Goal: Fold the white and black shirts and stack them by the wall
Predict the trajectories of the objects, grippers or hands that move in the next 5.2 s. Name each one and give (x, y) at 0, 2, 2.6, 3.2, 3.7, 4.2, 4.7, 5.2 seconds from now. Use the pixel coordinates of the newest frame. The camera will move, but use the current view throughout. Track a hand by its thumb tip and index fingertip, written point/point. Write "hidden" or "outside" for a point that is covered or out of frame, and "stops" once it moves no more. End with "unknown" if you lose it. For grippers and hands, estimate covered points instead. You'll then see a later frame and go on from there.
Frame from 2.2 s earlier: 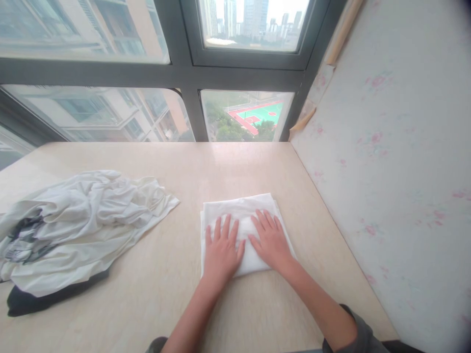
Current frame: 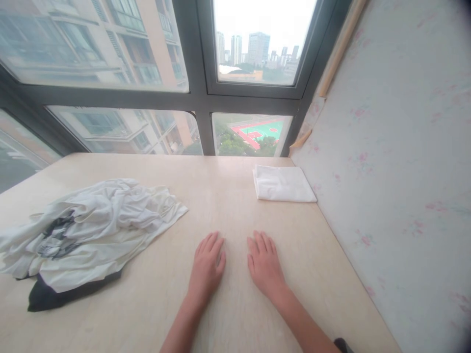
white T-shirt with cartoon mouse print: (81, 216) (162, 219) (228, 271) (222, 273) (234, 281) (234, 275) (257, 294) (241, 298)
left hand: (221, 252)/(224, 239) (107, 128)/(113, 139) (216, 251)/(219, 244) (210, 256)/(209, 257) (199, 336)/(205, 326) (215, 318)/(219, 289) (213, 277)/(214, 285) (178, 270)/(173, 271)
right hand: (251, 255)/(249, 239) (254, 263)/(249, 248) (276, 260)/(271, 247) (258, 227)/(253, 223) (314, 276)/(307, 277) (299, 295)/(286, 275) (321, 234)/(310, 237) (305, 240)/(311, 247)

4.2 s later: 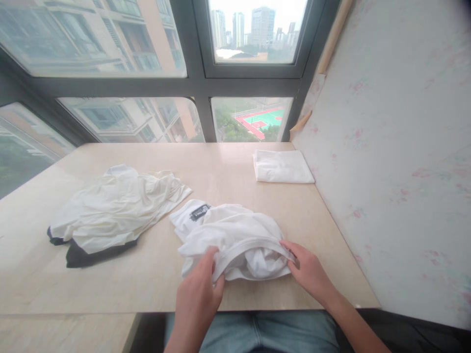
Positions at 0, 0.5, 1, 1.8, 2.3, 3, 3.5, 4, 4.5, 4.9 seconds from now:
white T-shirt with cartoon mouse print: (232, 243) (246, 247) (234, 254) (244, 223) (234, 211) (229, 204) (239, 212) (240, 212) (238, 208) (238, 205)
left hand: (215, 274)/(218, 252) (208, 233)/(211, 242) (181, 231)/(178, 234) (86, 155)/(94, 159) unknown
right hand: (290, 259)/(279, 244) (307, 203)/(298, 206) (294, 211)/(300, 217) (451, 95)/(426, 96) unknown

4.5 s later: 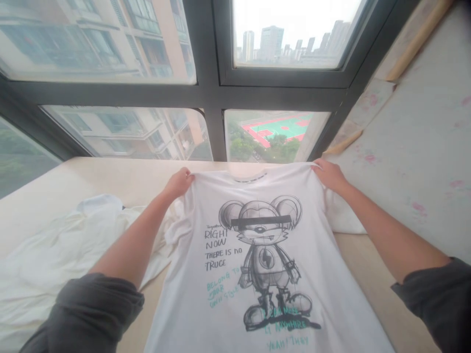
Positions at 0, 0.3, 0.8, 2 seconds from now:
left hand: (193, 176)/(190, 176) (197, 180)/(192, 177) (177, 191)/(174, 189) (180, 215)/(176, 215)
right hand: (312, 167)/(310, 167) (309, 175)/(310, 168) (317, 216)/(316, 203) (366, 334)/(360, 306)

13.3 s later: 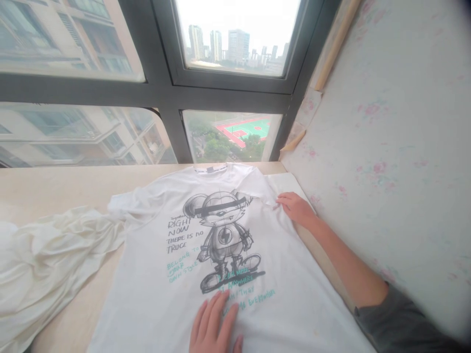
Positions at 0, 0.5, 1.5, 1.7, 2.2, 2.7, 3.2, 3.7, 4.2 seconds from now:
left hand: (231, 331)/(239, 313) (98, 245)/(103, 236) (116, 236)/(110, 241) (112, 218)/(105, 222) (116, 203)/(111, 206) (115, 198)/(111, 200) (107, 196)/(103, 198) (108, 197)/(104, 199) (109, 189)/(107, 192)
right hand: (286, 203)/(277, 202) (244, 269)/(233, 272) (253, 301)/(243, 300) stops

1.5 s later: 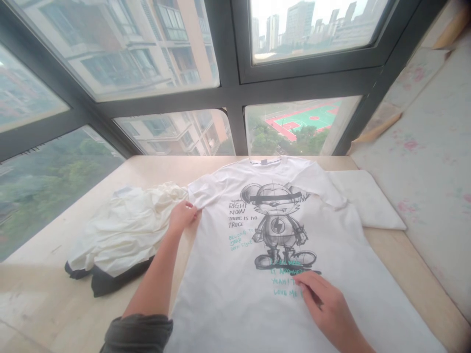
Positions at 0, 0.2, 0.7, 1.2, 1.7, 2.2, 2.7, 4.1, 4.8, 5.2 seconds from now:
left hand: (195, 204)/(192, 206) (193, 191)/(189, 193) (195, 180)/(192, 182) (194, 176)/(191, 178) (189, 174)/(187, 176) (190, 176)/(187, 177) (191, 170)/(189, 172) (198, 203)/(202, 200) (234, 194)/(234, 191) (214, 187)/(211, 187)

